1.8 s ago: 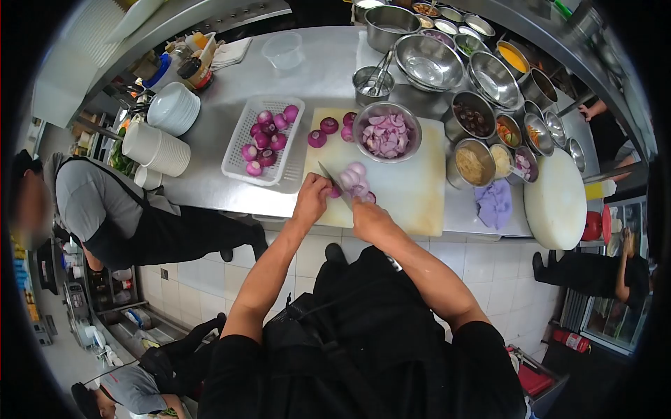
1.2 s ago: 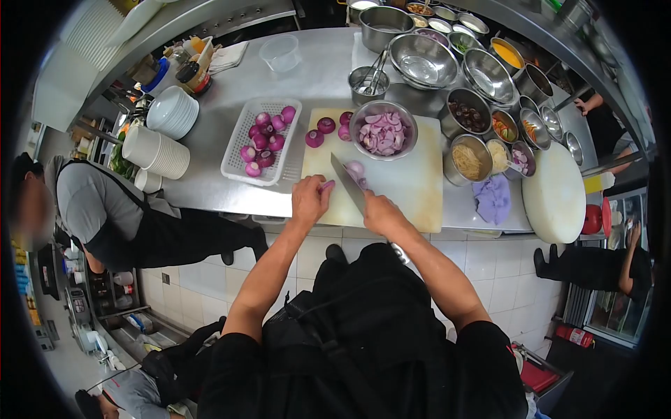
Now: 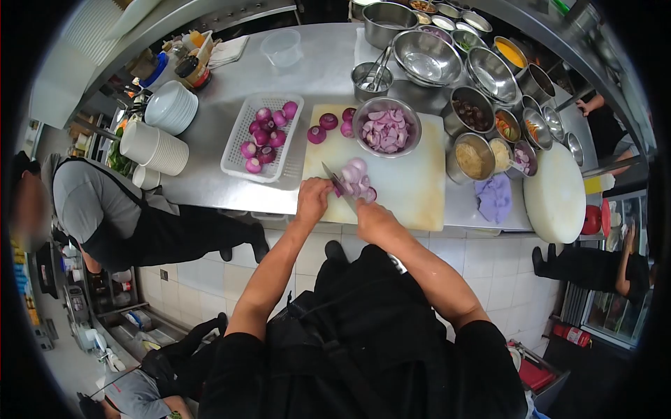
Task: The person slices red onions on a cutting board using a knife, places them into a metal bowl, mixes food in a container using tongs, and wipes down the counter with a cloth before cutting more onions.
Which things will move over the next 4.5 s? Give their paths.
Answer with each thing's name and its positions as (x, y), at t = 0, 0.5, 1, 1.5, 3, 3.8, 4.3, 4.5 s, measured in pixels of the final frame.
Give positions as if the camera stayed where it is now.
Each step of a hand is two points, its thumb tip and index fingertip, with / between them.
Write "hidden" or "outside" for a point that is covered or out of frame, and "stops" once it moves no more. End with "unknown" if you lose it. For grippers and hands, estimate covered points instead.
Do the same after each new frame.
large steel kitchen knife: (341, 189) (352, 184) (399, 206) (397, 215) (384, 207) (355, 194) stops
peeled red onion: (337, 188) (347, 184) (359, 173) (366, 191) hidden hidden hidden hidden
peeled red onion: (317, 134) (317, 134) (317, 134) (317, 134) (319, 134) (339, 181) stops
left hand: (329, 188)/(329, 188) (324, 184)/(323, 177) (369, 217)/(373, 180) (372, 213)/(376, 178) (323, 142)/(316, 123) (338, 188)/(336, 175) (346, 188)/(342, 171) (339, 185)/(336, 171)
right hand: (365, 220)/(363, 209) (382, 217)/(376, 202) (412, 230)/(408, 217) (407, 232)/(403, 236) (395, 228)/(401, 229) (378, 230)/(379, 219) (372, 212)/(377, 205) (378, 220)/(377, 210)

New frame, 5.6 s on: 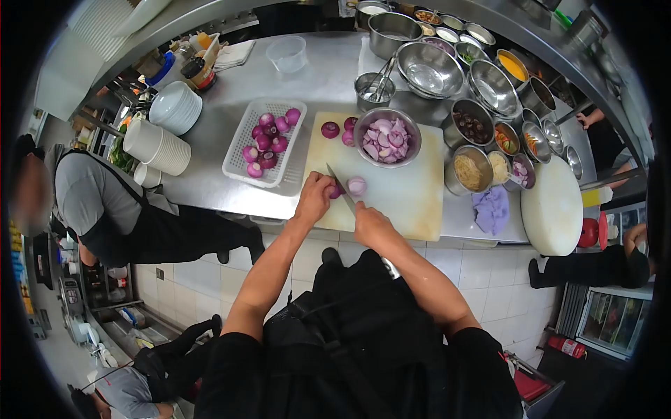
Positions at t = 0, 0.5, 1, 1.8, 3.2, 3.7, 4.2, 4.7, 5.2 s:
large steel kitchen knife: (344, 193) (345, 194) (342, 196) (349, 198) (339, 198) (344, 219) (364, 209) (356, 199) (350, 198)
peeled red onion: (333, 191) (333, 192) (333, 191) (331, 191) (332, 190) (364, 183) (356, 177) (342, 202) (340, 202)
left hand: (331, 189)/(333, 184) (329, 188)/(332, 185) (326, 190)/(330, 187) (330, 194)/(331, 189) (326, 192)/(327, 191) (359, 183)/(363, 171) (354, 179)/(358, 170) (338, 198)/(340, 194) (337, 199)/(339, 196)
right hand: (362, 221)/(362, 211) (366, 227)/(366, 215) (359, 224)/(359, 215) (366, 223)/(367, 211) (360, 227)/(358, 215) (360, 238)/(358, 224) (375, 223)/(376, 218) (377, 229)/(375, 216) (371, 229)/(369, 218)

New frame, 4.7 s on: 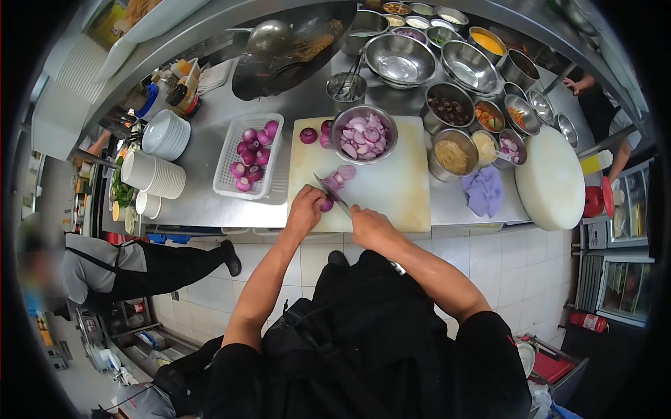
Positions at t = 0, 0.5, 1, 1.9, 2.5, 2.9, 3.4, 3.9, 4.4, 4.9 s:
large steel kitchen knife: (337, 199) (331, 199) (330, 201) (334, 205) (329, 205) (328, 206) (337, 200) (380, 216) (377, 214) (330, 233)
peeled red onion: (325, 204) (324, 204) (323, 204) (326, 204) (325, 203) (325, 204) (337, 190) (342, 181) (351, 195) (328, 190)
left hand: (321, 200)/(323, 196) (321, 202)/(323, 199) (320, 204)/(320, 201) (321, 204)/(321, 201) (318, 204)/(319, 204) (317, 205)/(318, 204) (306, 205)/(301, 193) (350, 223)/(347, 185) (357, 213)/(361, 178) (341, 191)/(334, 173)
right hand: (360, 227)/(358, 213) (355, 226)/(352, 216) (353, 227)/(350, 217) (355, 231)/(354, 217) (353, 226)/(352, 219) (354, 227)/(351, 221) (373, 226)/(367, 211) (406, 239)/(405, 231) (381, 233)/(382, 235) (333, 229)/(336, 233)

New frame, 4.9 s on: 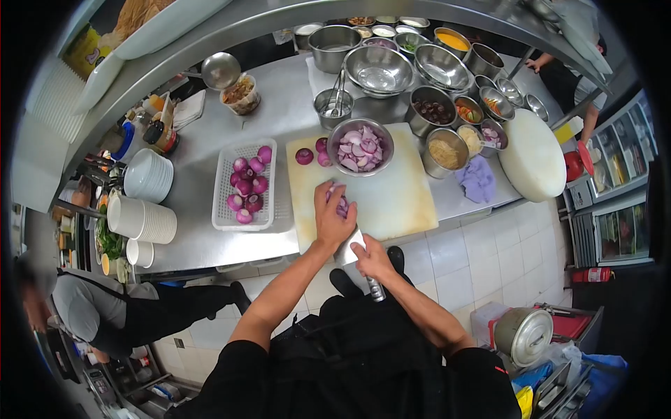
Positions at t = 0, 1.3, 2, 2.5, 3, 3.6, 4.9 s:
large steel kitchen knife: (350, 248) (402, 180) (398, 189) stops
round clear plastic food container: (241, 95) (241, 95) (207, 139) (187, 171) (189, 221) (187, 229) (184, 249)
metal tongs: (338, 96) (338, 96) hidden hidden (352, 85) (246, 128) (194, 237)
left hand: (353, 205)/(344, 188) (241, 122)/(241, 120) (218, 116)/(220, 117) (189, 193)/(190, 192) (201, 248)/(199, 250) (199, 255)/(197, 258) (202, 263)/(201, 266)
right hand: (352, 244)/(354, 247) (400, 212)/(401, 198) (321, 161)/(321, 148) (343, 89)/(341, 83) (370, 85)/(371, 78) (255, 131)/(259, 128) (203, 231)/(208, 228)

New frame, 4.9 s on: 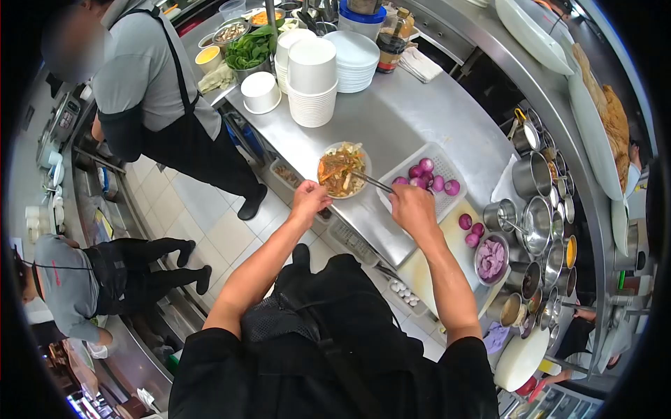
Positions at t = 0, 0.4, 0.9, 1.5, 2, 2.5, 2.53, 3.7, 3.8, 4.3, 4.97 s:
round clear plastic food container: (344, 171) (343, 171) (342, 172) (338, 185) (338, 184) (338, 183) (337, 182) (334, 197) (335, 196) (338, 185) (338, 184)
metal tongs: (375, 183) (357, 177) (373, 170) (360, 183) (338, 192) (330, 189) (330, 189) hidden hidden (342, 178) (357, 179)
left hand: (325, 188)/(320, 188) (326, 188)/(320, 188) (325, 188)/(320, 188) (324, 207)/(325, 183) (324, 204)/(323, 186) (325, 205)/(323, 187) (325, 205)/(323, 187) (326, 208)/(314, 187) (326, 208)/(315, 187) (327, 208)/(319, 184) (316, 200)/(319, 185)
right hand: (395, 196)/(398, 198) (366, 186)/(371, 186) (382, 181)/(387, 184) (374, 196)/(379, 199) (349, 201)/(352, 201) (339, 197)/(348, 202) (341, 198)/(349, 202) (321, 175)/(323, 174) (313, 172)/(315, 172) (349, 181)/(350, 178) (383, 187)/(374, 175)

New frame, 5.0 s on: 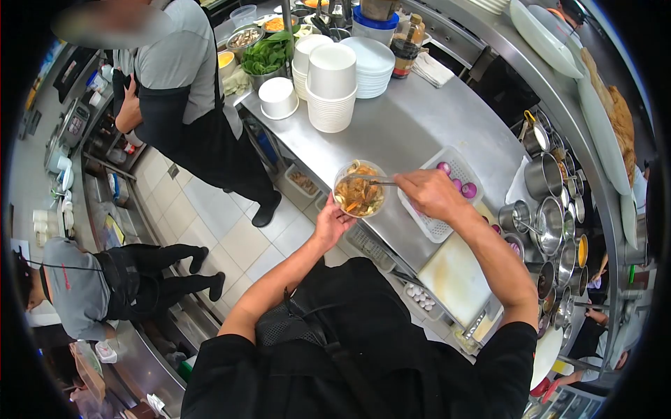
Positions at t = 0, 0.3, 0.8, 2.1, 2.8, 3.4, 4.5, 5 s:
metal tongs: (382, 182) (388, 194) (403, 204) (379, 188) (376, 195) (383, 192) (382, 183) (379, 189)
left hand: (339, 204)/(341, 189) (338, 196)/(341, 190) (339, 197)/(334, 189) (339, 195)/(341, 189) stops
right hand: (409, 190)/(400, 178) (414, 206)/(410, 199) (425, 217)/(426, 211) (394, 197)/(395, 198) (389, 204)/(390, 203) (399, 203)/(399, 196) (403, 184)/(401, 184) (396, 191)/(402, 191)

